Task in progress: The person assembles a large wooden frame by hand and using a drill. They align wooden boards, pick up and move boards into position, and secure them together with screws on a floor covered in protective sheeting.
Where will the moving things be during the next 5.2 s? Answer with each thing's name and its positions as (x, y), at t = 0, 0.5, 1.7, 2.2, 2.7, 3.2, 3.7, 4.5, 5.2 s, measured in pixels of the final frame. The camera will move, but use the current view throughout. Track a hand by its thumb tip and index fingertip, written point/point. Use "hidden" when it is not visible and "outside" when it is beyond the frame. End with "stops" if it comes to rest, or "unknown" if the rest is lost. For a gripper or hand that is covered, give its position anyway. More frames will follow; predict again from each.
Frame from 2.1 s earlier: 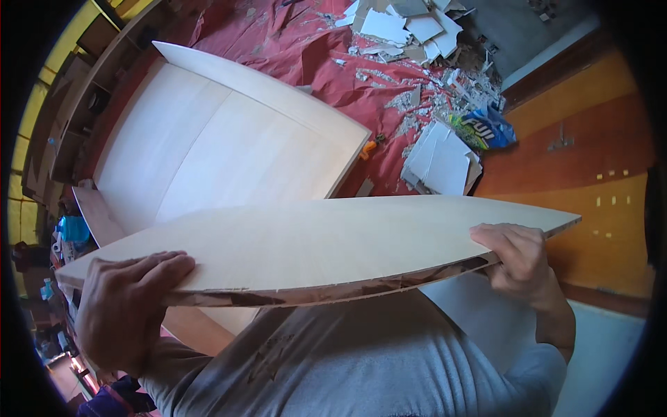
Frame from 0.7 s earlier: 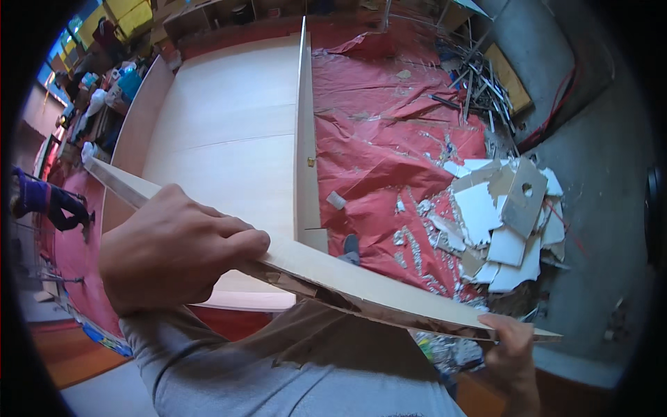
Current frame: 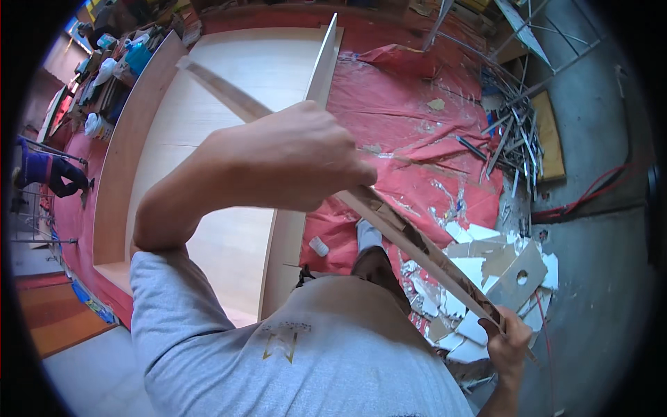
plywood board with a patchy dark and white edge: (365, 206) (401, 74) outside outside outside outside outside outside outside
left hand: (322, 178)/(346, 177) (386, 34)/(394, 36) (336, 14)/(333, 16) (313, 35)/(316, 37) outside outside outside outside (291, 2)/(293, 3)
right hand: (484, 322)/(497, 310) (498, 147)/(502, 136) (428, 1)/outside outside outside outside outside outside outside

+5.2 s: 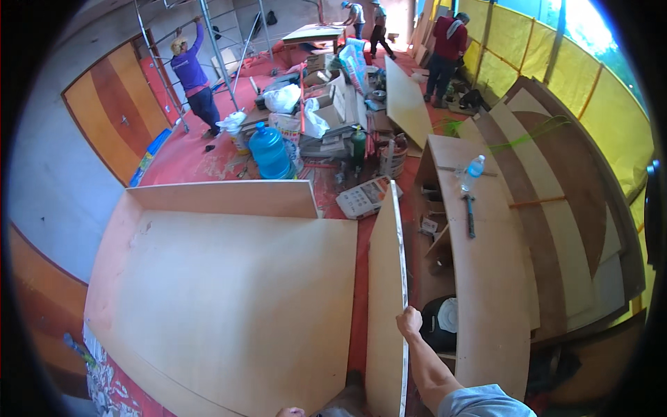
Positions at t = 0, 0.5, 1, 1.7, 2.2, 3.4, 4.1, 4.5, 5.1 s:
plywood board with a patchy dark and white edge: (388, 302) (388, 313) (386, 326) (379, 350) (375, 342) (387, 318) (384, 329) (379, 338) (384, 330)
left hand: (303, 409)/(305, 412) (319, 416)/outside outside outside outside (397, 403)/(385, 397) (385, 398)/(378, 396) stops
right hand: (403, 316)/(405, 315) (400, 327)/(407, 325) (388, 366)/(396, 365) (384, 363)/(385, 355) (385, 362)/(389, 358) (390, 293)/(394, 294) (379, 288)/(380, 289) (376, 299)/(372, 288) (372, 283)/(372, 286)

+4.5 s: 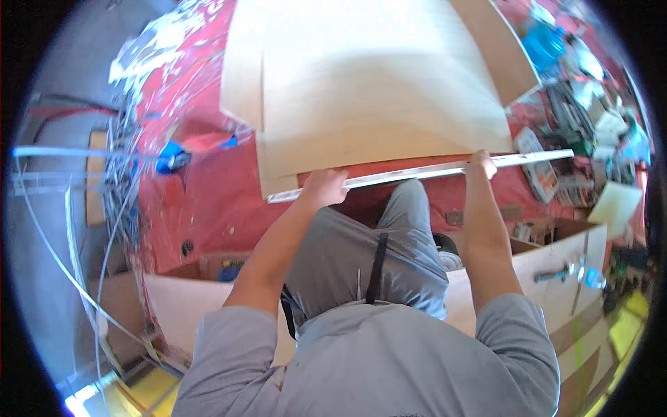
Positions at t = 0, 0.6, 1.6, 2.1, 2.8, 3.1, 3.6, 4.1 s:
plywood board with a patchy dark and white edge: (427, 171) (440, 173) (443, 170) (446, 173) (428, 172) (431, 173) (440, 172) (431, 173)
right hand: (467, 167)/(477, 161) (489, 154)/(483, 157) (477, 150)/(470, 152) (484, 157)/(478, 160) (478, 160)/(484, 160) (475, 168)/(485, 163) (491, 156)/(484, 160) (482, 155)/(483, 160)

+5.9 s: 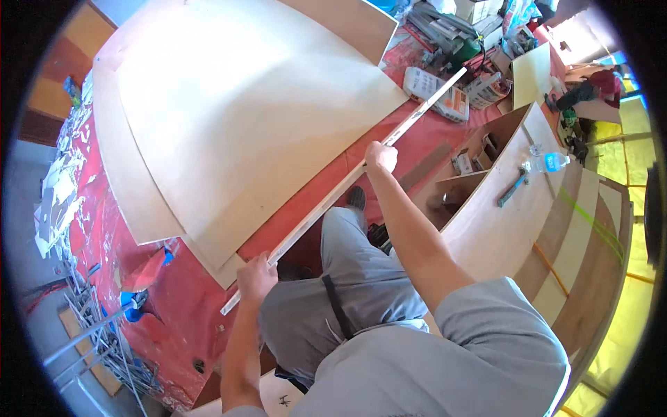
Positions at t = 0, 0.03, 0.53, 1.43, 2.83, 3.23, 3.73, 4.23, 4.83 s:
plywood board with a patchy dark and white edge: (342, 188) (343, 188) (367, 166) (377, 135) (355, 176) (359, 175) (351, 168) (355, 168) (356, 165)
left hand: (273, 266)/(267, 256) (273, 267)/(268, 257) (281, 284)/(277, 270) (342, 188)/(329, 188) (250, 306)/(230, 322) (256, 281)/(267, 282) (253, 275)/(261, 272) (254, 283)/(255, 280) (272, 280)/(274, 279)
right hand: (380, 149)/(380, 154) (381, 150)/(380, 155) (383, 170)/(385, 175) (443, 189)/(441, 189) (390, 149)/(396, 167) (400, 148)/(402, 163) (381, 143)/(383, 144) (398, 170)/(402, 169) (409, 150)/(411, 150)

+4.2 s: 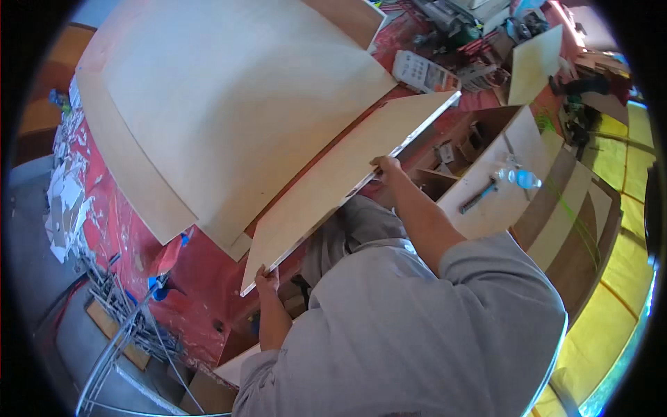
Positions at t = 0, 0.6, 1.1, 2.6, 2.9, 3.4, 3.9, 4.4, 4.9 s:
plywood board with a patchy dark and white edge: (339, 175) (340, 172) (333, 176) (349, 143) (360, 140) (360, 141) (345, 152) (344, 151) (357, 135)
left hand: (263, 265)/(264, 262) (276, 261)/(277, 260) (271, 250)/(277, 250) (327, 159)/(334, 157) (352, 147)/(357, 147) (357, 147)/(360, 149) (370, 142)/(375, 143) (374, 137)/(378, 138) (369, 137)/(371, 138)
right hand: (373, 182)/(378, 178) (386, 162)/(389, 160) (386, 153)/(387, 153) (463, 110)/(460, 112) (479, 90)/(475, 91) (463, 75)/(455, 72) (414, 94)/(400, 99) (449, 79)/(446, 77) (438, 69)/(425, 58)

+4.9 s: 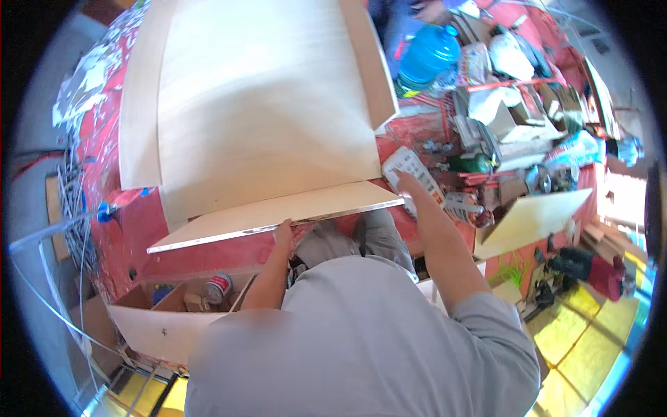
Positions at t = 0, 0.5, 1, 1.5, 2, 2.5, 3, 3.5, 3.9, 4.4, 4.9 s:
plywood board with a patchy dark and white edge: (283, 212) (293, 207) (304, 206) (288, 207) (266, 215) (268, 216) (277, 212) (277, 214) (281, 204) (276, 204) (282, 207)
left hand: (291, 219)/(295, 220) (309, 215)/(311, 217) (342, 205)/(341, 207) (346, 188)/(348, 191) (349, 191)/(350, 193) (358, 195)/(358, 198) (359, 196)/(359, 200) (357, 198)/(356, 201) (361, 196)/(362, 199) (354, 212)/(349, 219) (367, 222)/(367, 228)
right hand: (396, 186)/(392, 170) (408, 191)/(405, 187) (454, 222)/(454, 221) (439, 234)/(436, 228) (439, 211)/(436, 209) (414, 200)/(412, 197) (403, 187)/(400, 183) (426, 151)/(422, 146) (452, 151)/(453, 153) (422, 100)/(419, 103) (424, 81)/(421, 85)

